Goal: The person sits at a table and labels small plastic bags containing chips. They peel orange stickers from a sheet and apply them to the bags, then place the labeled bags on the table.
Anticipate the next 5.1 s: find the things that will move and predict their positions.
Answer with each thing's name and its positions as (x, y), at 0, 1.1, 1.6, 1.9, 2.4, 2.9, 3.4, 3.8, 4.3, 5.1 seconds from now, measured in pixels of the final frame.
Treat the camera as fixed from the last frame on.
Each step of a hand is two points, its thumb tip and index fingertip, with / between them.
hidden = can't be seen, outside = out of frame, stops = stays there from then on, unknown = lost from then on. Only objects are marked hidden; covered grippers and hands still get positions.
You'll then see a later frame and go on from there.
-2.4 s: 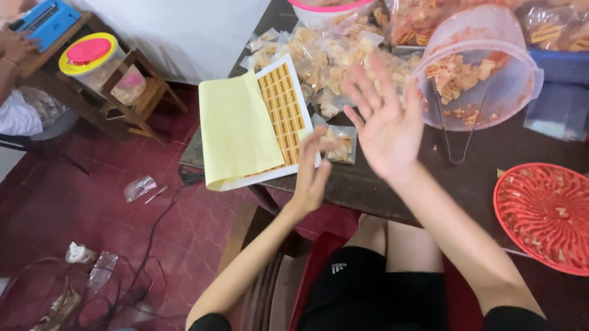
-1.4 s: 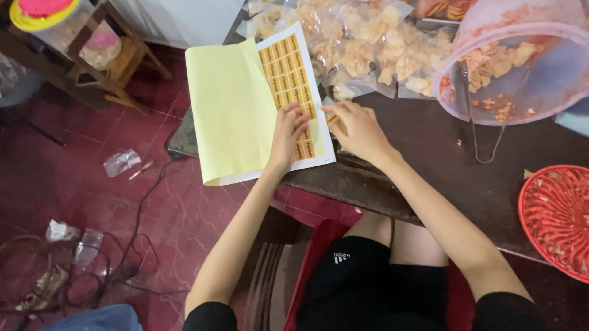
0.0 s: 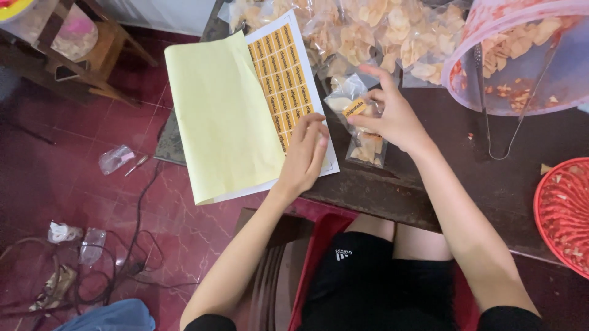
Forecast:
small clear chip bag with orange sticker: (352, 105) (321, 141) (323, 143) (325, 144) (329, 142) (326, 145) (326, 142) stops
left hand: (322, 139)/(329, 137) (333, 138)/(329, 117) (312, 133)/(320, 112) (310, 134)/(313, 106) (326, 139)/(314, 101) (304, 138)/(301, 106) (320, 138)/(298, 92) (320, 142)/(293, 99) (318, 141)/(289, 102) (315, 139)/(287, 104)
right hand: (348, 120)/(363, 66) (333, 145)/(316, 114) (333, 142)/(319, 114) (336, 137)/(318, 115) (340, 132)/(321, 108) (332, 142)/(317, 112) (336, 139)/(320, 110) (336, 140)/(320, 111) (335, 142)/(321, 109) (333, 157)/(319, 108)

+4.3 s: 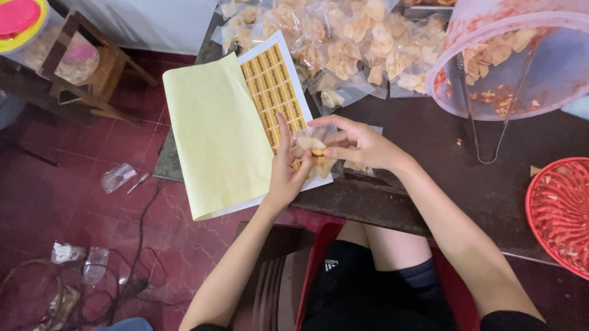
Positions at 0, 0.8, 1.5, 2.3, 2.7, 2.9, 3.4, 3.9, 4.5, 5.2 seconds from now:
left hand: (308, 153)/(278, 118) (306, 151)/(276, 120) (320, 157)/(331, 141) (327, 156)/(332, 140) (313, 152)/(327, 136) (306, 153)/(321, 134) (310, 153)/(290, 120) (300, 150)/(291, 118) (311, 152)/(285, 118) (304, 146)/(274, 113)
right hand: (324, 154)/(309, 123) (322, 168)/(307, 123) (327, 155)/(306, 123) (320, 159)/(297, 126) (321, 166)/(302, 129) (323, 163)/(302, 128) (321, 162)/(303, 129) (328, 158)/(309, 131) (331, 143)/(312, 124) (328, 150)/(313, 121)

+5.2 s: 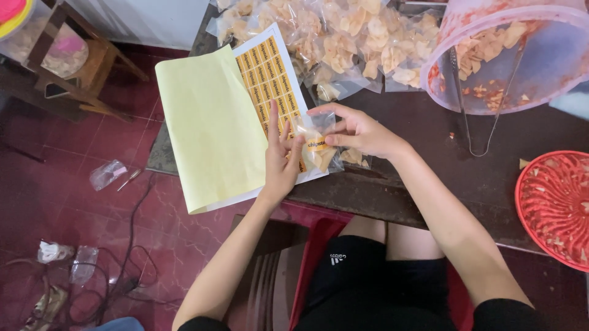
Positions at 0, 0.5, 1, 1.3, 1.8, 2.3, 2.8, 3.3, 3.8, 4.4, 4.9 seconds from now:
left hand: (301, 137)/(271, 104) (313, 143)/(272, 104) (307, 143)/(291, 110) (318, 148)/(285, 108) (310, 146)/(285, 111) (295, 146)/(279, 113) (316, 145)/(280, 104) (299, 141)/(280, 109) (296, 137)/(290, 109) (325, 149)/(320, 129) (308, 137)/(316, 128)
right hand: (324, 140)/(310, 112) (325, 144)/(311, 112) (327, 157)/(309, 118) (328, 153)/(310, 111) (326, 152)/(308, 112) (320, 139)/(305, 112) (319, 150)/(304, 116) (315, 147)/(302, 119) (312, 147)/(297, 120) (323, 147)/(305, 120) (324, 144)/(307, 116)

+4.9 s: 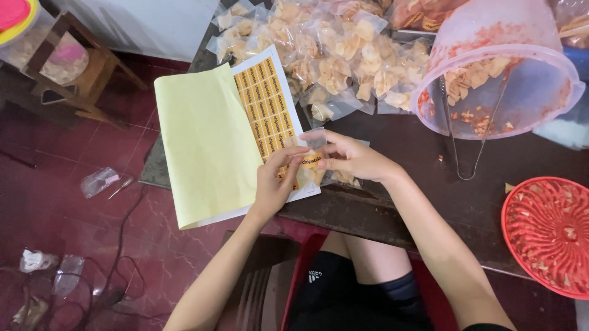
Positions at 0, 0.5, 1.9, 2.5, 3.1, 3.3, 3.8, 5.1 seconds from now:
left hand: (301, 157)/(309, 148) (291, 154)/(307, 142) (305, 164)/(303, 138) (301, 159)/(307, 139) (316, 173)/(306, 143) (314, 172)/(304, 145) (318, 173)/(304, 139) (302, 161)/(303, 141)
right hand: (316, 164)/(300, 136) (317, 165)/(305, 128) (316, 162)/(306, 128) (318, 159)/(304, 131) (319, 167)/(301, 137) (318, 172)/(300, 140) (309, 163)/(299, 138) (303, 174)/(295, 139)

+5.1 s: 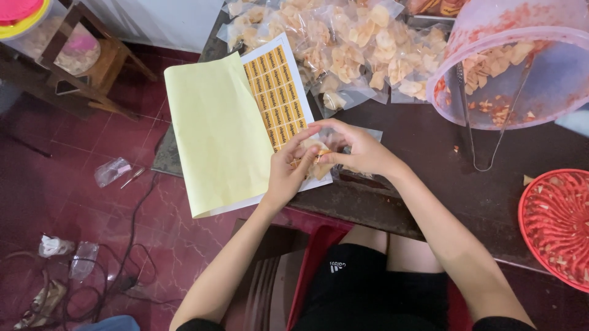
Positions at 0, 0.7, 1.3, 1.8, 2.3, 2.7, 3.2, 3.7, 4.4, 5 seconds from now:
small clear chip bag with orange sticker: (318, 156) (324, 159) (318, 156) (325, 159) (320, 159) (319, 158) (325, 161) (319, 159) (321, 152) (354, 122)
left hand: (315, 149)/(317, 128) (317, 153)/(317, 130) (324, 153)/(322, 132) (335, 163)/(329, 131) (319, 151)/(323, 136) (319, 149)/(323, 135) (328, 155)/(327, 132) (320, 153)/(325, 140) (329, 156)/(330, 130) (320, 156)/(330, 135)
right hand: (317, 162)/(308, 126) (319, 162)/(309, 130) (316, 166)/(305, 133) (331, 133)/(311, 123) (314, 165)/(304, 125) (316, 174)/(306, 128) (322, 144)/(306, 125) (314, 153)/(303, 127) (319, 146)/(307, 124) (355, 116)/(354, 96)

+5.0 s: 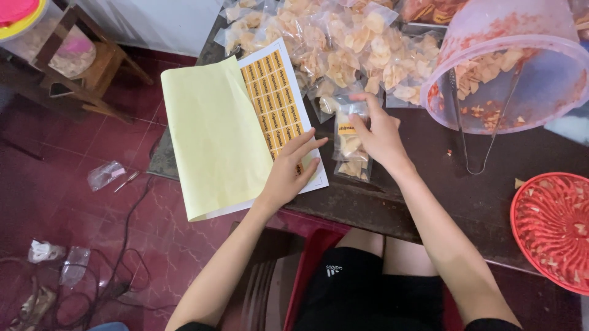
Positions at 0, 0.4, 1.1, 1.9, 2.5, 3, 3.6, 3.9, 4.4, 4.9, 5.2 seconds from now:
small clear chip bag with orange sticker: (351, 126) (368, 128) (402, 121) stops
small clear unlabeled chip bag: (328, 103) (328, 103) (342, 101) (339, 100) (318, 144) (291, 141) (300, 145) (304, 135) (296, 143) (292, 144) (305, 155)
left hand: (317, 159)/(327, 138) (318, 159)/(329, 143) (320, 160)/(333, 146) (331, 163)/(344, 144) (303, 148)/(292, 119) (288, 140)/(253, 121) (305, 149)/(289, 118) (288, 142)/(279, 119) (316, 152)/(294, 123) (302, 149)/(284, 122) (312, 161)/(282, 124)
right hand: (351, 119)/(351, 101) (374, 124)/(357, 98) (356, 121)/(347, 100) (344, 120)/(335, 95) (318, 147)/(316, 149) (313, 154)/(301, 143) (308, 163)/(309, 119) (312, 147)/(315, 119) (311, 148)/(303, 141) (306, 156)/(302, 126) (313, 153)/(314, 116)

